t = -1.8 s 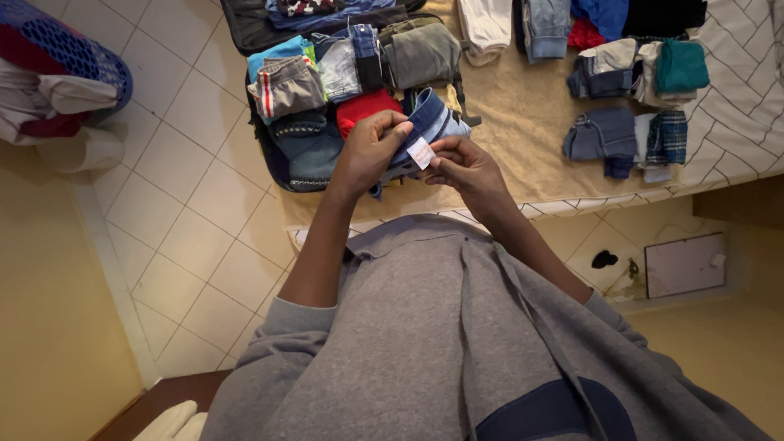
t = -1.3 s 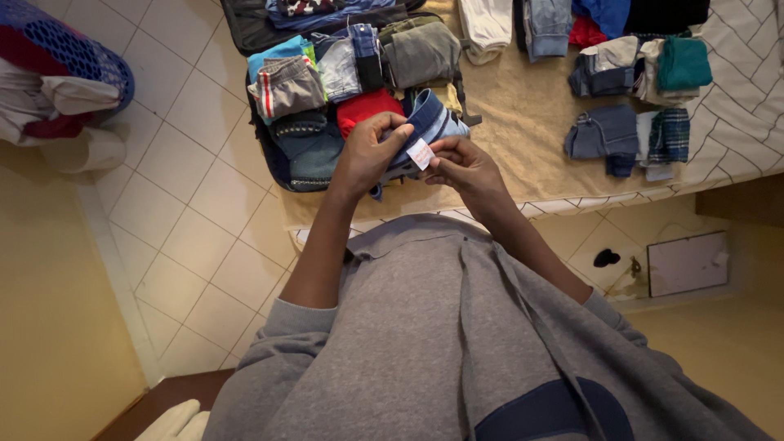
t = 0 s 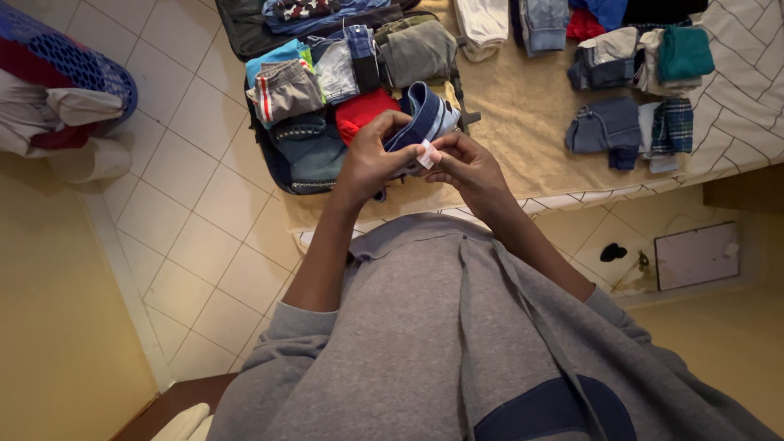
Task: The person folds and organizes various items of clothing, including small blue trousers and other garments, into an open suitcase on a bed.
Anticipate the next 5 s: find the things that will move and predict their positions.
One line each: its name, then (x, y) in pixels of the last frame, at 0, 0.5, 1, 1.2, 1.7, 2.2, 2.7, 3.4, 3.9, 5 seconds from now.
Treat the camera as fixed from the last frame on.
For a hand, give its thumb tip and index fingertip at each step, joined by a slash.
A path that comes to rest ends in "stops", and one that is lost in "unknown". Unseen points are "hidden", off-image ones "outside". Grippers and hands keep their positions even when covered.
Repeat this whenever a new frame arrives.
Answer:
small light blue trousers with navy waistband: (428, 120) (432, 123) (435, 125) (435, 122) (439, 140) (451, 135) (441, 147) (441, 144) (442, 154) (449, 166)
left hand: (422, 149)/(416, 130) (428, 161)/(434, 124) (420, 166)/(443, 121) (425, 165)/(447, 126) (433, 171)/(459, 146) (428, 158)/(423, 133) (422, 143)/(420, 136) (427, 152)/(425, 140) (428, 150)/(422, 145) (434, 163)/(433, 151)
right hand: (437, 154)/(432, 149) (443, 147)/(444, 135) (441, 159)/(458, 104) (431, 167)/(450, 110) (433, 172)/(443, 123) (452, 153)/(462, 113) (445, 176)/(449, 131) (470, 164)/(470, 151) (468, 167)/(473, 160) (462, 186)/(466, 158)

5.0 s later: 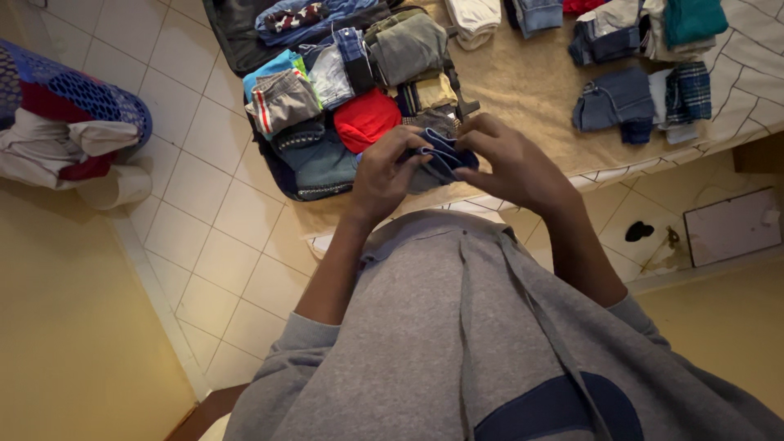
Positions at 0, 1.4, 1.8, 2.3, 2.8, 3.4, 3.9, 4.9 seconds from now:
small light blue trousers with navy waistband: (441, 159) (424, 151) (423, 148) (428, 151) (431, 164) (458, 148) (462, 153) (469, 152)
left hand: (425, 157)/(422, 146) (407, 139)/(401, 137) (400, 134)/(395, 131) (417, 149)/(405, 139) (437, 166)/(424, 147) (433, 170)/(423, 152) (431, 153)/(430, 142) (437, 165)/(439, 152)
right hand: (456, 178)/(458, 150) (449, 158)/(454, 140) (439, 175)/(451, 143) (451, 173)/(464, 153) (438, 178)/(442, 146) (487, 157)/(476, 136) (481, 156)/(477, 133) (485, 149)/(487, 128)

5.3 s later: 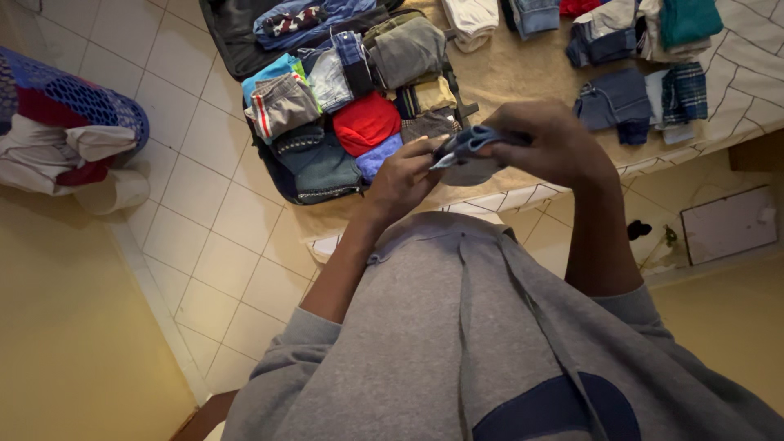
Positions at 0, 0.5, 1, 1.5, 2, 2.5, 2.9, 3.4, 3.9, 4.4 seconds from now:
small light blue trousers with navy waistband: (469, 156) (486, 144) (480, 149) (487, 140) (495, 141) (487, 143) (490, 143) (506, 135) (513, 132) (520, 127)
left hand: (444, 174)/(450, 159) (436, 162)/(436, 167) (432, 170)/(425, 162) (425, 163)/(420, 148) (427, 163)/(426, 158) (424, 158)/(427, 152) (424, 168)/(431, 167) (437, 175)/(433, 169) (439, 176)/(437, 172) (444, 184)/(436, 182)
right hand: (485, 154)/(489, 137) (522, 100)/(529, 92) (528, 89)/(523, 88) (530, 97)/(524, 88) (534, 100)/(526, 90) (535, 92)/(529, 86) (538, 91)/(531, 87) (553, 87)/(544, 78) (567, 75)/(556, 72) (590, 57)/(571, 59)

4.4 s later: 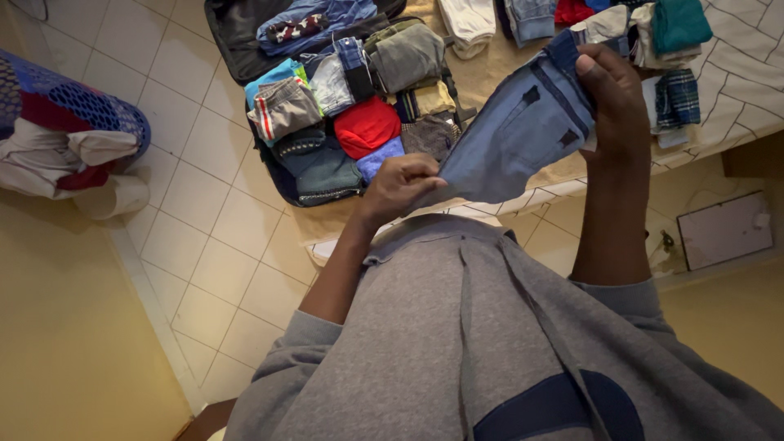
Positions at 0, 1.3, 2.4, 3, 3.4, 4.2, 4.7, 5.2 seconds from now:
small light blue trousers with navy waistband: (517, 130) (527, 120) (469, 124) (449, 135) (434, 148) (383, 155) (398, 160) (393, 155)
left hand: (443, 186)/(434, 185) (411, 200)/(412, 193) (338, 163)/(338, 151) (364, 167)/(358, 154) (354, 183)/(356, 182) (327, 168)/(323, 171) (384, 150)/(377, 159) (393, 153)/(385, 159)
right hand: (585, 62)/(566, 64) (620, 45)/(601, 37) (598, 57)/(579, 64) (551, 83)/(545, 91) (522, 109)/(517, 112) (445, 126)/(441, 125) (412, 148)/(419, 148) (400, 155)/(412, 148)

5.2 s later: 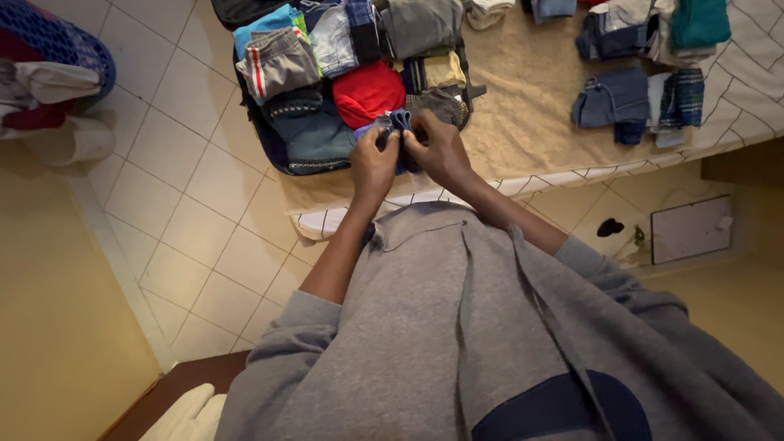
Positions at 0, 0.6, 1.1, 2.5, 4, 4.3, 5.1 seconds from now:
small light blue trousers with navy waistband: (396, 132) (397, 143) (430, 128) (452, 131) (444, 121) (445, 124) (424, 113)
left hand: (395, 130)/(385, 136) (378, 126)/(377, 122) (399, 139)/(389, 119) (443, 183)/(414, 173) (401, 116)/(402, 112) (403, 118)/(405, 113) (341, 114)/(393, 93)
right hand: (404, 134)/(416, 126) (404, 137)/(410, 119) (451, 97)/(447, 90) (471, 81)/(466, 79) (493, 104)/(481, 99) (493, 103)/(482, 94) (480, 125)/(461, 106)

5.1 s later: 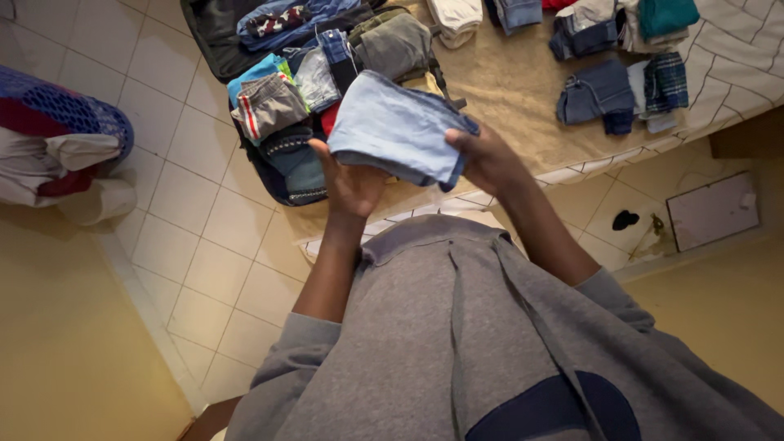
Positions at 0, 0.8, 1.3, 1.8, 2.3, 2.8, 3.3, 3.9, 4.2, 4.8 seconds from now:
small light blue trousers with navy waistband: (398, 130) (405, 154) (410, 153) (418, 169) (420, 170) (415, 171) (414, 135) (418, 138) (443, 137) (541, 116)
left hand: (319, 141)/(367, 115) (381, 138)/(398, 132) (395, 153)/(400, 136) (391, 170)/(398, 168) (392, 176)/(406, 164) (395, 148)/(405, 150) (400, 141)/(423, 146) (414, 161)/(425, 145) (424, 150)/(431, 134) (488, 66)/(514, 80)
right hand: (451, 135)/(435, 118) (421, 155)/(417, 145) (429, 156)/(421, 139) (441, 144)/(431, 135) (438, 151)/(422, 143) (429, 164)/(420, 155) (410, 192)/(407, 165) (458, 164)/(428, 156) (473, 156)/(460, 144) (579, 131)/(560, 118)

